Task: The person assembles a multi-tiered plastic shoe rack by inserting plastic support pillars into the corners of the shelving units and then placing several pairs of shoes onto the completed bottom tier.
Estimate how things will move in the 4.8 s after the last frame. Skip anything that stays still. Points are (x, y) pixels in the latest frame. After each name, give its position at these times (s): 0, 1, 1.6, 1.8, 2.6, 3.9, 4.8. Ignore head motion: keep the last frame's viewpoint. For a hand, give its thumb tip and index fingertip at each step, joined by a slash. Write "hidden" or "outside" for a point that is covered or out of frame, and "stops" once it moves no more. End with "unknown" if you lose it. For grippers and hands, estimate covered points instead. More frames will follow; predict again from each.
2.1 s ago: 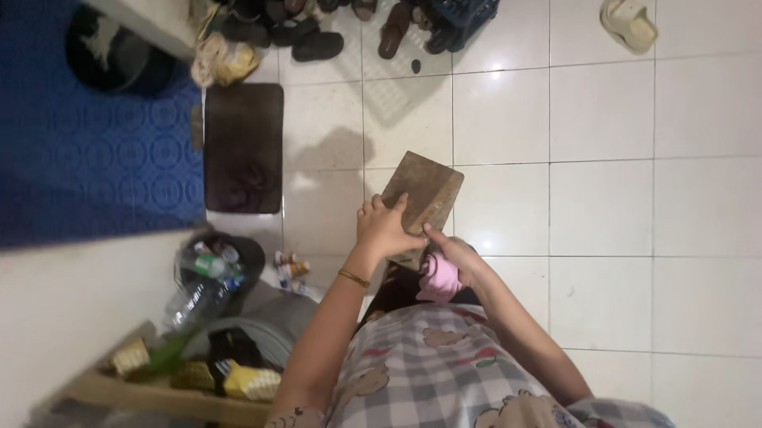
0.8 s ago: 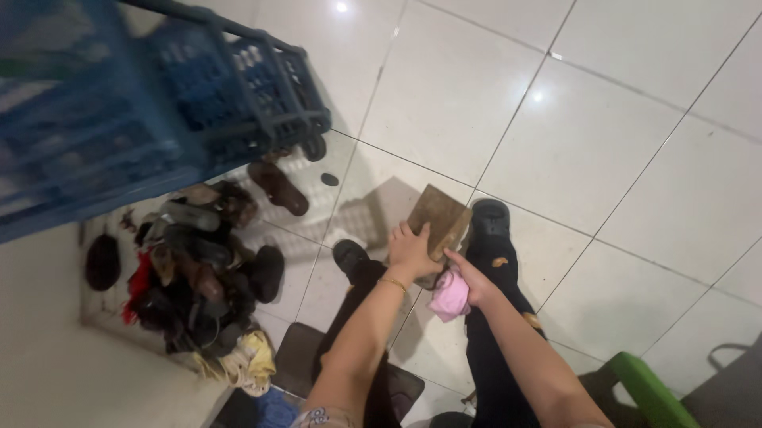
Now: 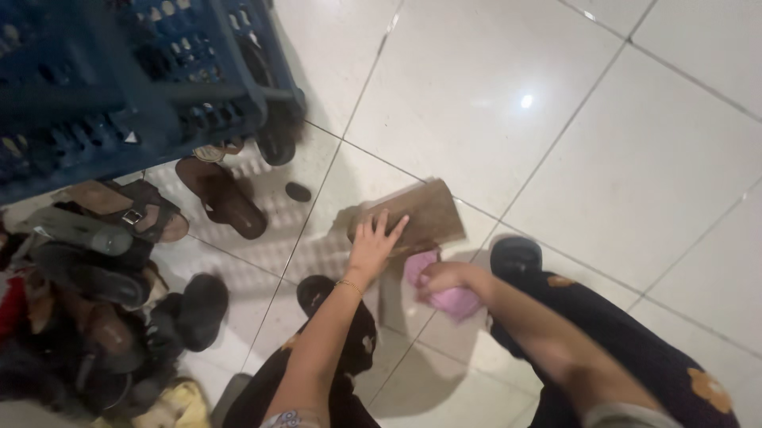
small wooden stool: (407, 221) (375, 345) hidden hidden hidden hidden hidden
pink cloth: (443, 289) (401, 228) (317, 220) (267, 221) (308, 239) (272, 103) (370, 116)
blue tiered shoe rack: (137, 83) (137, 83) (137, 83) (137, 83) (137, 83) (40, 77) (62, 122)
left hand: (392, 252)/(408, 213) (394, 318)/(393, 314) (321, 185)/(321, 181) (129, 216)/(132, 206) (92, 303)/(95, 278) (107, 266)/(99, 246) (41, 285)/(35, 265)
right hand: (413, 271)/(412, 278) (393, 217)/(385, 186) (290, 208)/(283, 170) (248, 216)/(241, 182) (281, 223)/(255, 166) (221, 24)/(249, 16) (332, 67)/(339, 26)

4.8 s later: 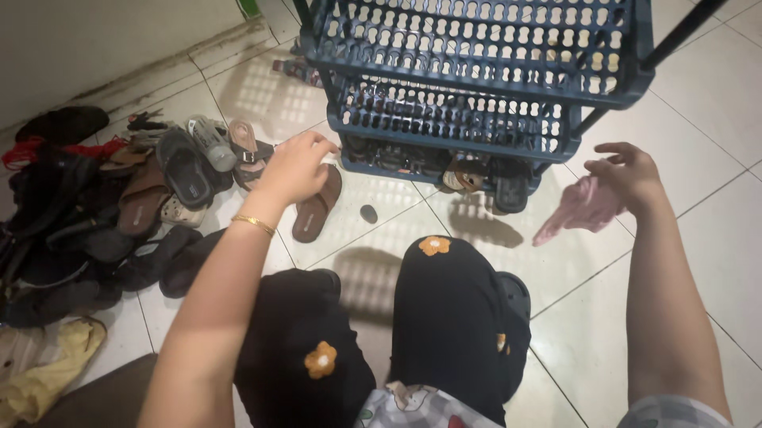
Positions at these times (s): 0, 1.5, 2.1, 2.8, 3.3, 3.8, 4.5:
pink cloth: (583, 206) (567, 131) (461, 37) (522, 100) (678, 76) (685, 66) (747, 129)
blue plastic shelf panel: (488, 18) (488, 18) outside outside outside outside outside
blue tiered shoe rack: (464, 101) (497, 65) (522, 54) (512, 55) (481, 66) (456, 85) (456, 85)
dark blue support pillar: hidden (701, 29) (701, 29) (701, 29) (706, 19) (660, 48) (660, 48)
dark blue support pillar: hidden (332, 12) (299, 23) (259, 36) stops
left hand: (322, 168)/(333, 155) (357, 15)/outside outside (489, 3)/outside outside outside outside
right hand: (590, 165)/(598, 151) (613, 93)/(599, 79) outside (534, 49)/(532, 46) (687, 28)/(697, 31) outside outside

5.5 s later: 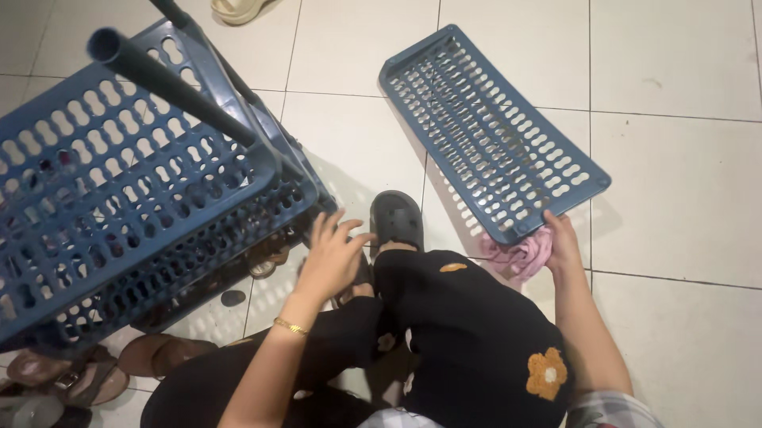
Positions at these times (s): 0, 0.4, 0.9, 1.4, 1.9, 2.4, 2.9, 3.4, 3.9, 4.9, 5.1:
pink cloth: (519, 254) (542, 259) (493, 239) (221, 199) (206, 208) (324, 176) (247, 248) stops
blue plastic shelf panel: (491, 133) (480, 138) (433, 167) stops
dark blue support pillar: (173, 89) (173, 89) (173, 89) (270, 79) (278, 76) (319, 80) (294, 89) (338, 76) (338, 76) (256, 95) (259, 88)
left hand: (355, 250)/(371, 236) (331, 264)/(337, 255) (276, 264)/(278, 255) (284, 197)/(267, 169) (298, 203)/(286, 175) (287, 206)/(252, 171) (275, 220)/(252, 200) (190, 281)/(264, 246) (191, 281)/(263, 246) (177, 192)/(126, 151) (240, 183)/(202, 134)
right hand: (546, 211)/(538, 201) (536, 216)/(545, 227) (460, 192)/(475, 186) (248, 113)/(280, 111) (238, 109)/(270, 103) (341, 125)/(358, 95) (272, 112)/(292, 50) (437, 37)/(401, 42) (440, 41)/(428, 65) (227, 85)/(244, 54) (234, 51)/(270, 93)

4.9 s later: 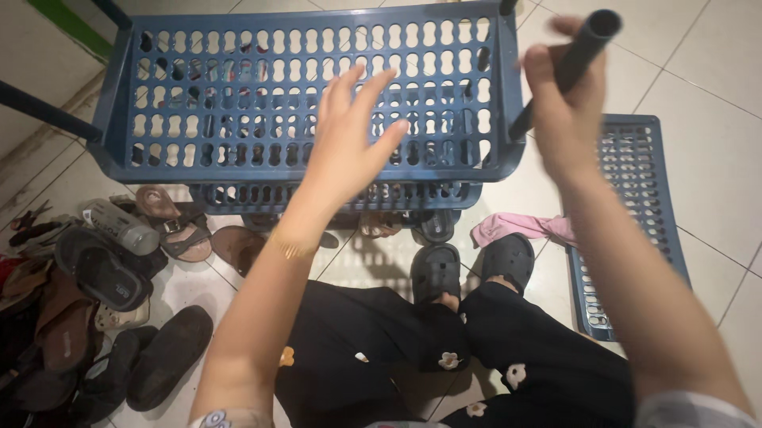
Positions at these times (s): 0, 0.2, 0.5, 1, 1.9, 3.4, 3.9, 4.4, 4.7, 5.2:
dark blue support pillar: (562, 76) (568, 71) (570, 70) (610, 18) (529, 116) (538, 202) (547, 240) stops
dark blue support pillar: (508, 6) (508, 6) (508, 6) (508, 6) outside outside outside outside outside outside
left hand: (406, 126)/(392, 68) (426, 140)/(417, 79) (423, 148)/(415, 95) (423, 149)/(414, 96) outside (439, 54)/(427, 60) (461, 52)/(445, 13) (468, 68)/(446, 21) (466, 74)/(445, 21) (462, 80)/(446, 24)
right hand: (535, 52)/(558, 29) (562, 23)/(545, 76) (543, 65)/(567, 90) outside/(599, 29) (485, 105)/(488, 92) (523, 193)/(535, 190) outside outside outside outside

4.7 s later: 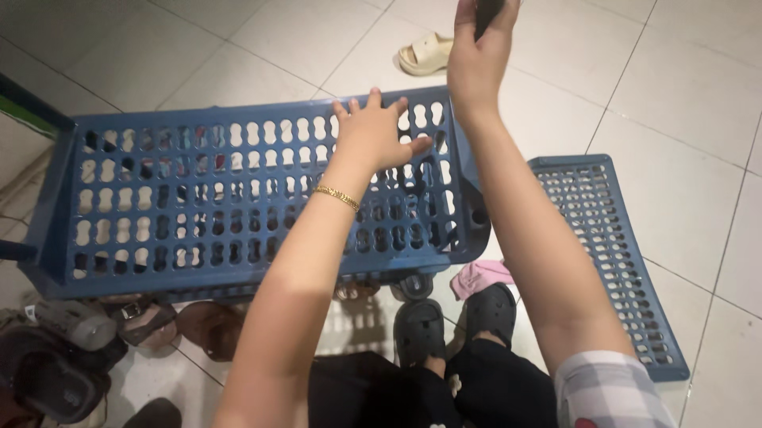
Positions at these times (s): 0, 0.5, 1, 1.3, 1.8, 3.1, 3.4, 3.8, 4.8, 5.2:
dark blue support pillar: (486, 18) (484, 19) (565, 109) (547, 299) (526, 375) stops
dark blue support pillar: (17, 251) (17, 251) (17, 251) (17, 251) (17, 251) (17, 251) (245, 253) (254, 242) (272, 208) (283, 248)
dark blue support pillar: (33, 103) (33, 103) (33, 103) (33, 103) (33, 103) (33, 103) (33, 103) (33, 103) (33, 103) (135, 148)
left hand: (428, 146)/(403, 97) (425, 151)/(404, 99) (423, 150)/(402, 103) (362, 174)/(347, 148) (85, 276)/(51, 266) (252, 345)/(245, 330) (255, 324)/(212, 301) (282, 321)/(231, 274) (199, 235)/(166, 207) (195, 177)/(185, 153)
right hand: outside/(470, 2) (462, 5)/(474, 12) (551, 110)/(578, 89) (529, 290)/(547, 272) (503, 233)/(503, 217) (429, 175)/(443, 184) (229, 306)/(224, 254) (185, 274)/(214, 283) (260, 239)/(270, 214) (293, 266)/(300, 220)

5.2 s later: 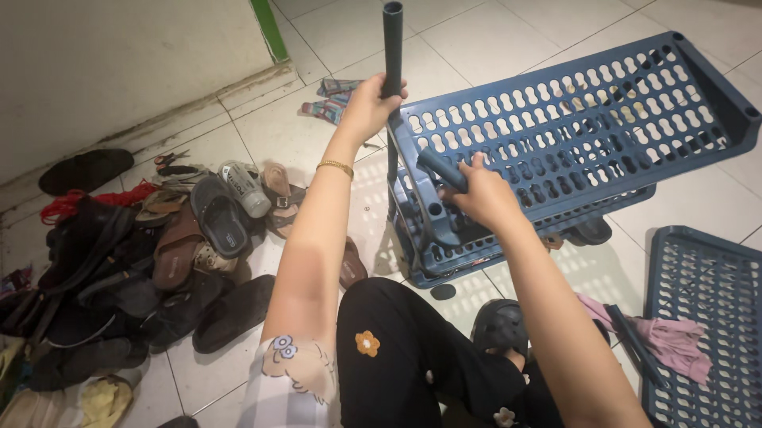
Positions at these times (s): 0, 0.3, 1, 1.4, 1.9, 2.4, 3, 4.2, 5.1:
blue tiered shoe rack: (569, 140) (569, 140) (569, 140) (569, 140) (569, 140) (536, 150) (553, 142) (452, 128) (443, 151)
dark blue support pillar: (450, 174) (450, 174) (453, 162) (312, 267) (287, 293) stops
dark blue support pillar: (392, 57) (391, 50) (329, 129) (278, 275) (281, 316) stops
left hand: (400, 99)/(400, 79) (402, 95)/(393, 78) (339, 161)/(339, 146) (278, 276)/(291, 273) (315, 269)/(311, 254) (423, 230)/(416, 203) (372, 170)/(371, 154) (298, 101)/(300, 101) (592, 245)/(582, 237)
right hand: (441, 195)/(458, 164) (438, 195)/(460, 165) (442, 181)/(464, 148) (300, 272)/(299, 250) (444, 259)/(445, 278) (482, 201)/(478, 185) (501, 208)/(496, 190) (618, 187)/(647, 161) (609, 225)/(626, 220)

